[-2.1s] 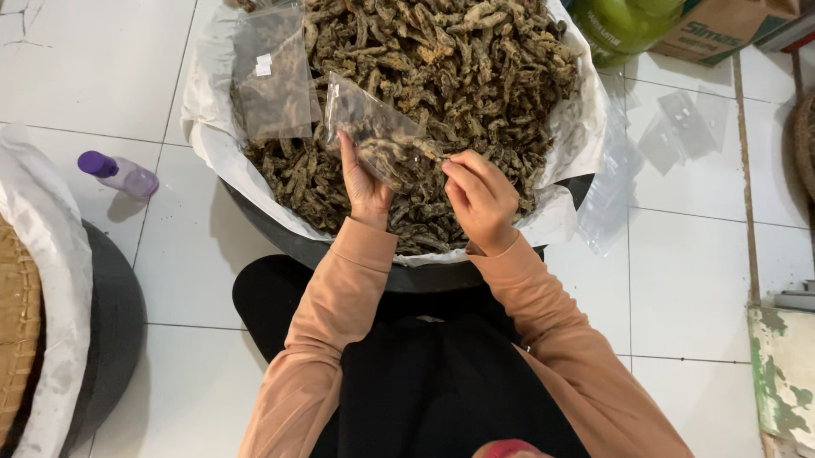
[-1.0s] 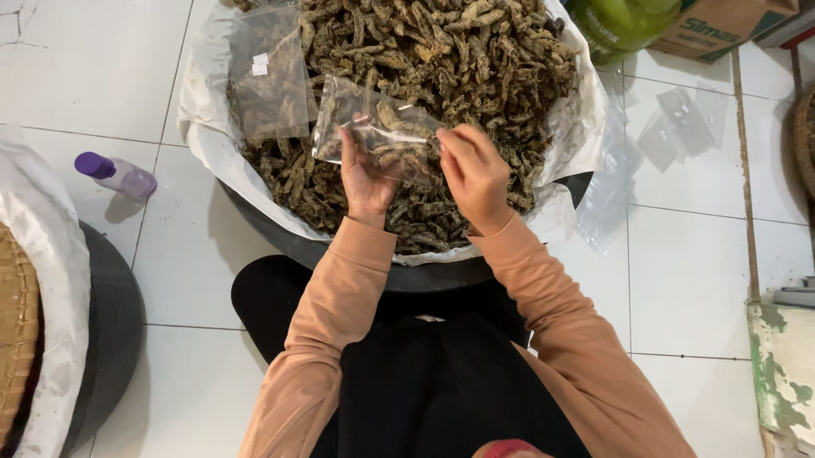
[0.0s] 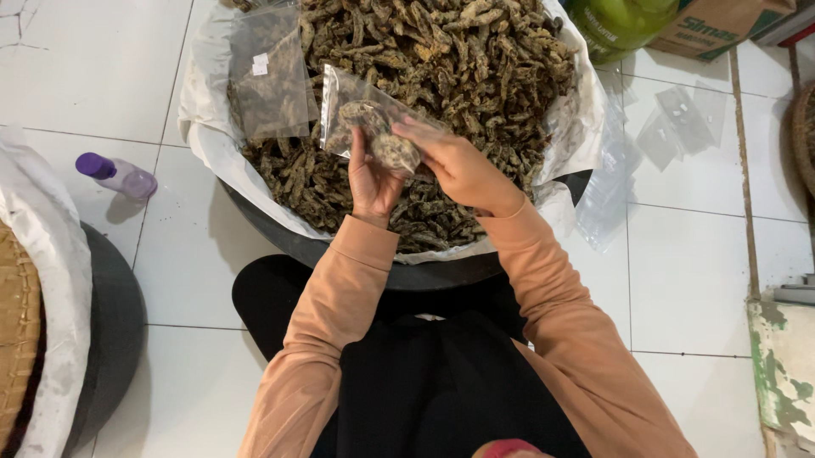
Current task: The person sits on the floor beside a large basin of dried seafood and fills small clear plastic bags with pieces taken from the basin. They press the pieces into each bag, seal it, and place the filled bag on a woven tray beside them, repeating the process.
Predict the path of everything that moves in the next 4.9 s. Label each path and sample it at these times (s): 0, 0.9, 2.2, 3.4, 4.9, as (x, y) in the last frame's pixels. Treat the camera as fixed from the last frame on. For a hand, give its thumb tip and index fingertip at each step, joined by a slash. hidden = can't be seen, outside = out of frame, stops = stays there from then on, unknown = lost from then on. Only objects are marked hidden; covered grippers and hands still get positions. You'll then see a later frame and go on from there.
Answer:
clear plastic bag of dried seafood: (379, 127) (376, 125) (557, 115) (571, 129) (571, 129)
clear plastic bag with white label: (271, 74) (271, 74) (271, 74) (391, 102) (358, 190)
left hand: (352, 131)/(378, 115) (368, 131)/(391, 120) (322, 135)/(288, 79) (402, 117)/(392, 128) (393, 238)/(340, 181)
right hand: (425, 154)/(395, 128) (416, 153)/(409, 108) (584, 130)/(597, 82) (440, 173)/(422, 136) (369, 246)/(361, 205)

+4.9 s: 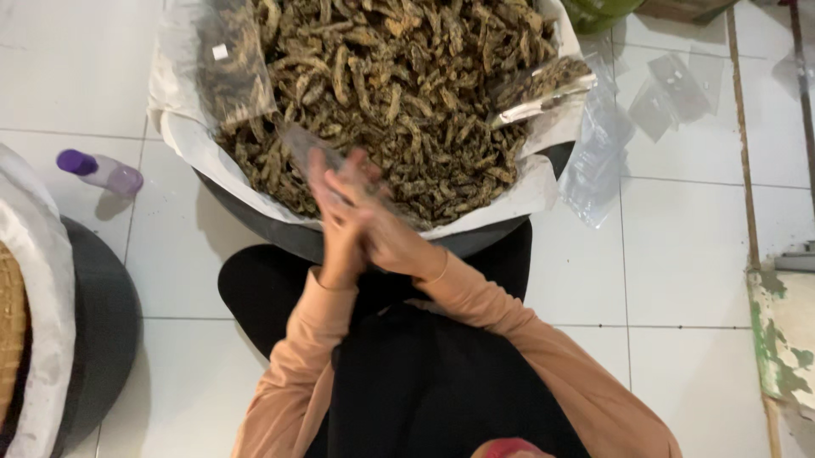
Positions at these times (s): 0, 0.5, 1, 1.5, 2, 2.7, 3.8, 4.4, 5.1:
clear plastic bag with white label: (334, 172) (298, 166) (341, 161) (353, 145) (370, 130) (340, 116) (367, 118) (368, 126) (370, 130)
handful of dried seafood: hidden hidden hidden (444, 107) (402, 100) (341, 127) hidden hidden hidden
handful of dried seafood: hidden hidden hidden hidden hidden hidden (453, 59) (380, 91) hidden
left hand: (360, 214)/(310, 162) (234, 157)/(205, 139) (278, 151)/(297, 149) (294, 146)/(320, 141) (312, 146)/(341, 137) (291, 149)/(317, 119) (306, 149)/(338, 124) (310, 151)/(342, 124) (320, 140)/(335, 113)
right hand: (341, 225)/(328, 183) (390, 184)/(383, 149) (418, 136)/(432, 82) (442, 127)/(445, 102) (393, 114)/(403, 69) (420, 93)/(419, 70) (431, 64)/(454, 45) (397, 100)/(388, 71) (447, 115)/(458, 106)

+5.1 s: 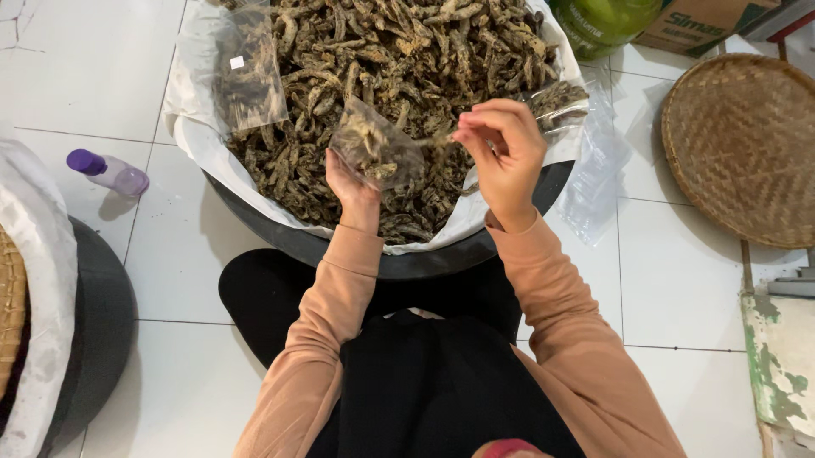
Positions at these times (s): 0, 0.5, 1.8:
clear plastic bag with white label: (376, 144) (380, 135) (318, 141)
left hand: (327, 151)/(344, 126) (343, 133)/(355, 122) (275, 152)/(291, 131)
right hand: (456, 130)/(467, 122) (447, 167)/(464, 170) (382, 181)/(372, 148)

